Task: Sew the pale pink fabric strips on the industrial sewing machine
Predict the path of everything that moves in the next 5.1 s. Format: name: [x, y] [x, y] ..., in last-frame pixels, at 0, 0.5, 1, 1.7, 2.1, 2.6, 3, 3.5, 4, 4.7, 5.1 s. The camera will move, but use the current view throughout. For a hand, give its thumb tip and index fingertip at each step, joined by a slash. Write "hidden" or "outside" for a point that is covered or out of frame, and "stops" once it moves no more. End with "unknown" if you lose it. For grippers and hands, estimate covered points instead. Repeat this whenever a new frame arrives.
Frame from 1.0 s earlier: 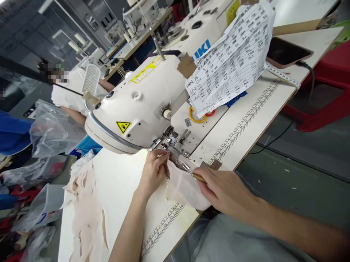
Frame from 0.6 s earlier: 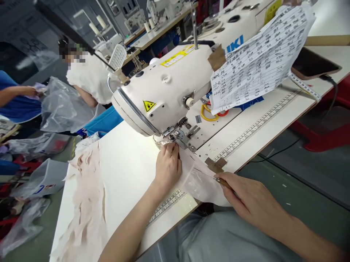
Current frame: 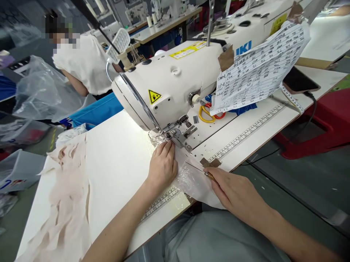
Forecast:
pale pink fabric piece: [194, 178] [192, 173] [188, 172] [179, 165] [178, 158] [160, 144] [158, 143] [156, 141] [153, 139] [149, 134] [149, 134]
wooden-handled awl: [207, 174] [200, 168] [195, 167] [187, 161] [189, 164] [207, 156] [208, 156] [208, 156] [206, 155] [180, 154] [179, 153]
left hand: [172, 156]/[175, 143] [175, 159]/[176, 144] [178, 160]/[177, 146] [172, 155]/[172, 142] [176, 157]/[178, 147] [180, 158]/[177, 147] [179, 159]/[178, 147] [180, 159]/[179, 148] [179, 158]/[177, 147] [170, 154]/[173, 144] [169, 153]/[173, 145]
right hand: [216, 177]/[205, 172] [211, 171]/[200, 168] [204, 170]/[195, 167] [195, 166]/[188, 164] [197, 168]/[191, 166] [206, 158]/[202, 158] [206, 159]/[202, 158] [206, 160]/[202, 158] [203, 159]/[199, 149] [181, 162]/[177, 160] [179, 160]/[177, 159]

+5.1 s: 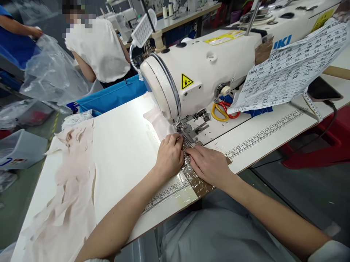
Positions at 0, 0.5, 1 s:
wooden-handled awl: [191, 148] [191, 145] [257, 204]
left hand: [179, 147]/[183, 139] [177, 143]/[181, 137] [177, 141]/[177, 135]
right hand: [191, 154]/[187, 153] [193, 155]/[188, 152] [251, 205]/[247, 204]

